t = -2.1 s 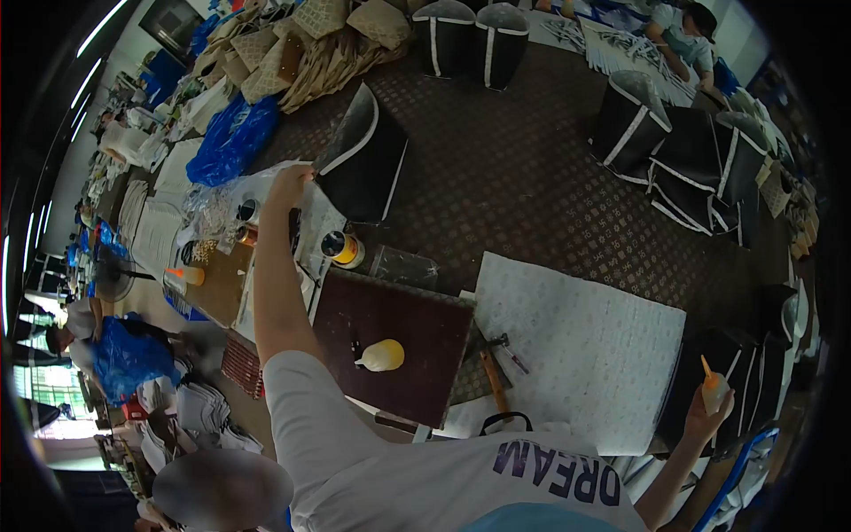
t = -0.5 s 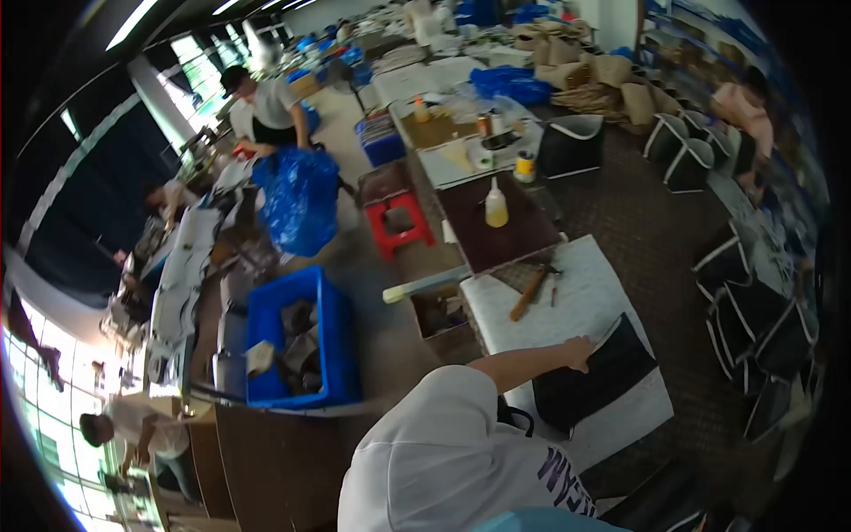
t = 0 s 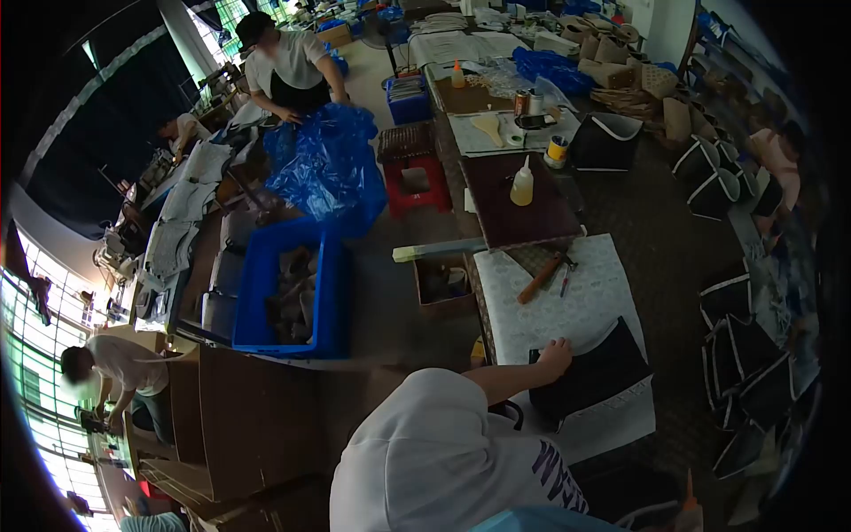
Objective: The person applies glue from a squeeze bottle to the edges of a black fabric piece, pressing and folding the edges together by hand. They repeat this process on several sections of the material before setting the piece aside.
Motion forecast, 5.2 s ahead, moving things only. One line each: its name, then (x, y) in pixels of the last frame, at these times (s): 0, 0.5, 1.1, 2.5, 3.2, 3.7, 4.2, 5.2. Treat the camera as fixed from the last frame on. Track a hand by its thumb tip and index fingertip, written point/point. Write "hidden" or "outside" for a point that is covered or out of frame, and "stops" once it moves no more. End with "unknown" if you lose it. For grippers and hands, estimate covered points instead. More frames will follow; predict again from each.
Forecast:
clear squeeze bottle with orange nozzle: hidden hidden hidden hidden hidden hidden (736, 386) (709, 356)
black fabric bag with white trim: (590, 374) (627, 403) (639, 392) (628, 326) (607, 302) (611, 302) (616, 327) (606, 343)
left hand: (560, 372)/(564, 350) (622, 394)/(615, 394) (626, 362)/(634, 370) (605, 282)/(618, 289) (612, 315)/(617, 325) (610, 311)/(618, 325) (604, 343)/(603, 356) (597, 373)/(581, 390)

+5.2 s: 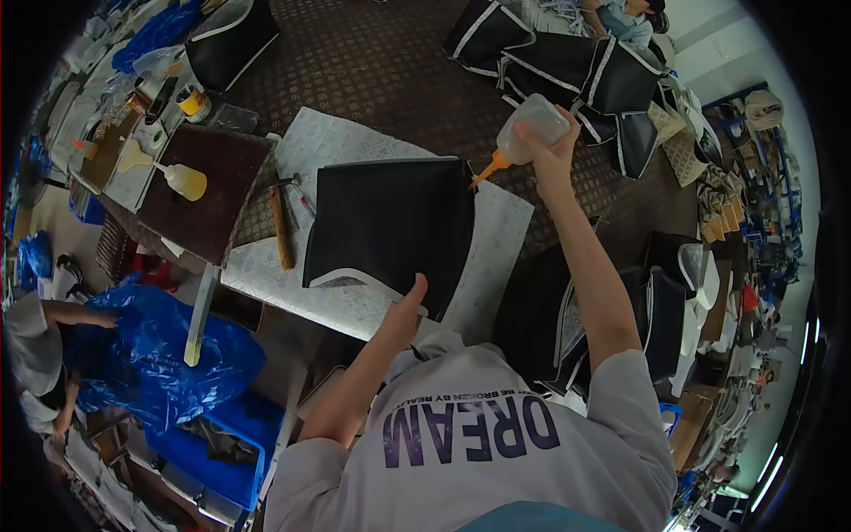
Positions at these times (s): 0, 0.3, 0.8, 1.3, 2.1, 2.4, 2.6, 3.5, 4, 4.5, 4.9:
clear squeeze bottle with orange nozzle: (529, 130) (536, 149) (555, 188) (545, 228) (550, 146) (541, 232) (563, 229) (597, 132) (586, 133) (570, 201) (568, 245)
black fabric bag with white trim: (391, 233) (390, 228) (402, 206) (405, 200) (398, 211) (402, 201) (407, 192) (426, 273) (420, 271) (422, 252) (421, 238)
left hand: (415, 273)/(421, 298) (414, 260)/(432, 275) (420, 233)/(444, 238) (419, 226)/(444, 227) (404, 242)/(432, 252) (411, 227)/(441, 228) (434, 244)/(442, 224) (457, 186)/(452, 183) (454, 184)/(453, 180) (443, 156)/(440, 153) (433, 140)/(431, 138)
right hand: (518, 127)/(557, 109) (526, 141)/(563, 127) (553, 180)/(581, 175) (549, 223)/(565, 209) (545, 140)/(582, 134) (538, 235)/(568, 205) (583, 224)/(573, 203) (598, 132)/(631, 109) (582, 130)/(620, 107) (564, 200)/(603, 167) (561, 246)/(602, 217)

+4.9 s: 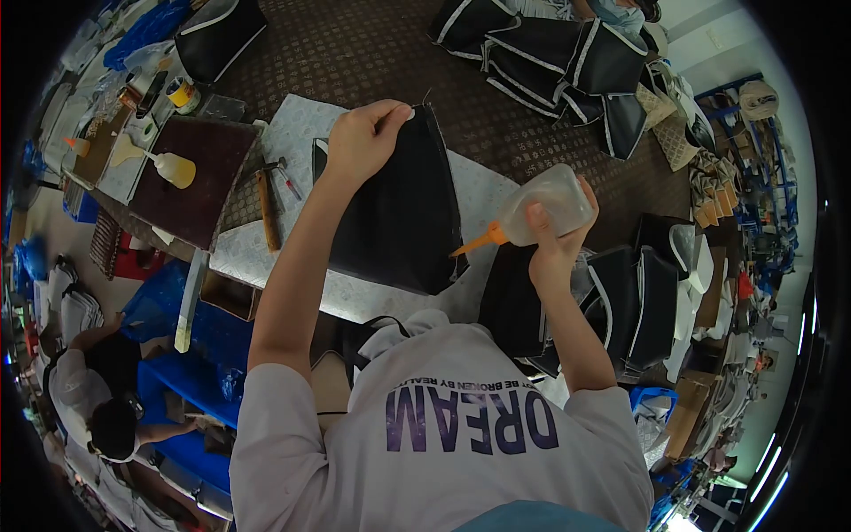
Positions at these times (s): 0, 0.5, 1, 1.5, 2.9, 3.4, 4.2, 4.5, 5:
clear squeeze bottle with orange nozzle: (544, 207) (532, 260) (608, 229) (654, 237) (578, 138) (580, 163) (573, 221) (588, 177) (643, 205)
black fabric bag with white trim: (396, 206) (405, 198) (389, 179) (427, 169) (435, 190) (441, 183) (449, 167) (443, 173) (455, 152)
left hand: (406, 110)/(405, 109) (401, 102)/(393, 104) (388, 238)/(347, 236) (338, 129)/(379, 125) (439, 229)/(445, 252) (452, 219)/(466, 238) (453, 191)/(481, 195) (438, 198)/(468, 203) (445, 197)/(434, 158)
right hand: (535, 206)/(580, 181) (499, 272)/(579, 229) (628, 226)/(622, 221) (674, 239)/(665, 227) (572, 131)/(604, 132) (577, 152)/(604, 153) (578, 213)/(589, 209) (590, 170)/(610, 176) (660, 205)/(646, 190)

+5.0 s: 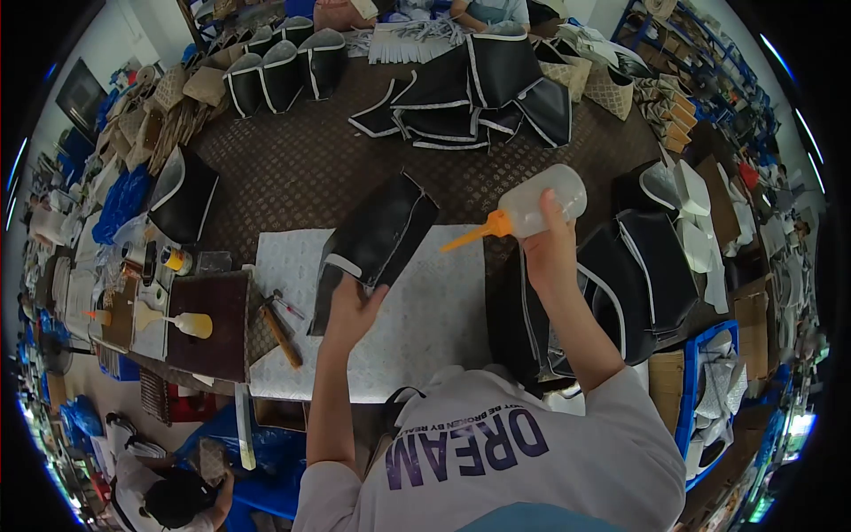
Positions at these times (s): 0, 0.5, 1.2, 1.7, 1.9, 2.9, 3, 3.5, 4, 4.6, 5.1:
clear squeeze bottle with orange nozzle: (540, 203) (492, 145) (460, 153) (461, 215) (474, 229) (484, 221) (482, 242) (453, 147) (488, 260) (600, 261) (573, 260)
black fabric bag with white trim: (376, 246) (387, 304) (383, 310) (378, 291) (376, 285) (375, 289) (376, 289) (379, 295) (375, 271) (374, 223) (204, 172)
left hand: (383, 285)/(364, 258) (373, 231)/(374, 222) (386, 235)/(386, 229) (365, 214)/(368, 211) (357, 208)/(360, 204) (359, 210)/(361, 206) (359, 210)/(362, 206) (368, 213)/(371, 210) (359, 198)/(359, 195) (346, 233)/(347, 226) (208, 176)/(208, 174)
right hand: (550, 195)/(542, 184) (492, 143)/(516, 118) (445, 155)/(495, 111) (445, 221)/(484, 168) (459, 235)/(499, 186) (473, 232)/(505, 183) (471, 249)/(501, 198) (436, 152)/(490, 115) (486, 263)/(515, 218) (614, 248)/(596, 245) (589, 225)/(589, 235)

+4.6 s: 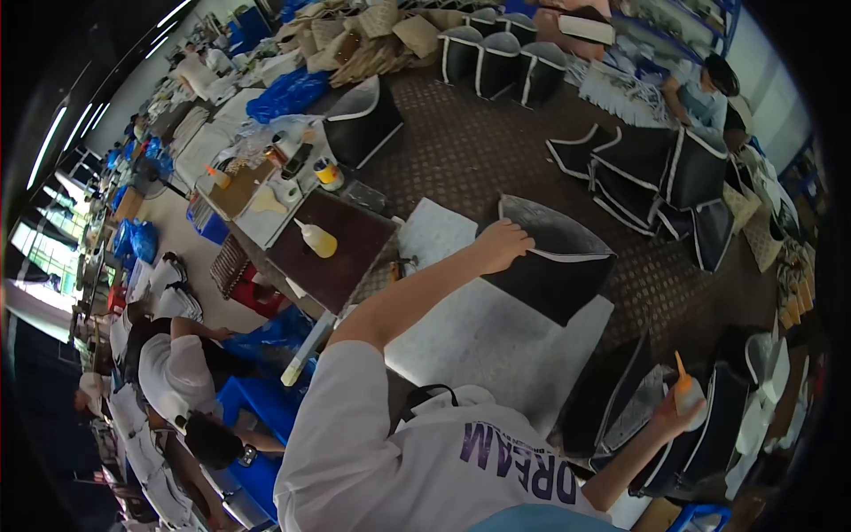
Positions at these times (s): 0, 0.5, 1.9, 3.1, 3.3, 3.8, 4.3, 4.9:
clear squeeze bottle with orange nozzle: (689, 399) (676, 388) (715, 450) (725, 430) (729, 395) (688, 281) (661, 269) (657, 274)
black fabric bag with white trim: (548, 261) (411, 121) (385, 132) stops
black fabric bag with white trim: (605, 395) (605, 395) (558, 324) (590, 325) (579, 319) (538, 311) (536, 321) (540, 319)
left hand: (520, 254)/(524, 249) (409, 124)/(410, 122) (524, 332)/(523, 311) (533, 301)/(560, 299) (527, 301)/(543, 299) (528, 339)/(540, 336) (539, 354)/(543, 362) (545, 350)/(556, 357)
right hand: (705, 395)/(694, 383) (704, 369)/(696, 375) (726, 449)/(716, 459) (735, 429)/(735, 425) (735, 392)/(742, 395) (678, 282)/(716, 267) (654, 264)/(686, 255) (651, 266)/(679, 259)

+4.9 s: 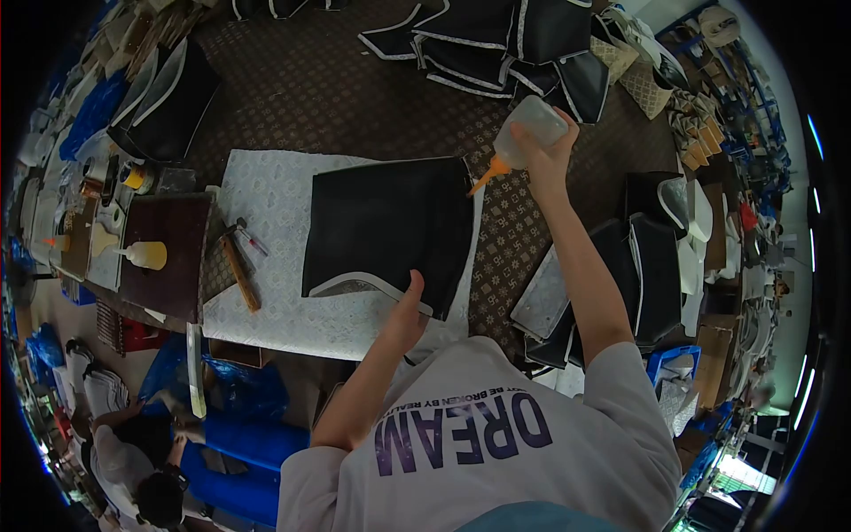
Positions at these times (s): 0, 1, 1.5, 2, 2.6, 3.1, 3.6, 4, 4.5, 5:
clear squeeze bottle with orange nozzle: (528, 134) (545, 215) (532, 117) (547, 200) (653, 165) (589, 137) (576, 136) (543, 204) (565, 129) (553, 203)
black fabric bag with white trim: (390, 234) (396, 210) (389, 224) (398, 199) (427, 240) (405, 290) (404, 281) (406, 267) (401, 259) (396, 239)
left hand: (409, 270)/(430, 271) (413, 237)/(443, 233) (394, 263)/(422, 259) (408, 233)/(422, 209) (401, 157)/(400, 144) (436, 204)/(434, 197) (433, 189)/(433, 183) (422, 167)/(423, 161) (413, 155)/(415, 150) (397, 134)/(396, 128)
right hand: (515, 125)/(553, 110) (541, 211)/(568, 187) (526, 108)/(562, 103) (556, 192)/(572, 163) (674, 172)/(664, 150) (590, 137)/(623, 104) (577, 135)/(612, 106) (543, 199)/(573, 153) (560, 125)/(604, 104) (549, 204)/(592, 169)

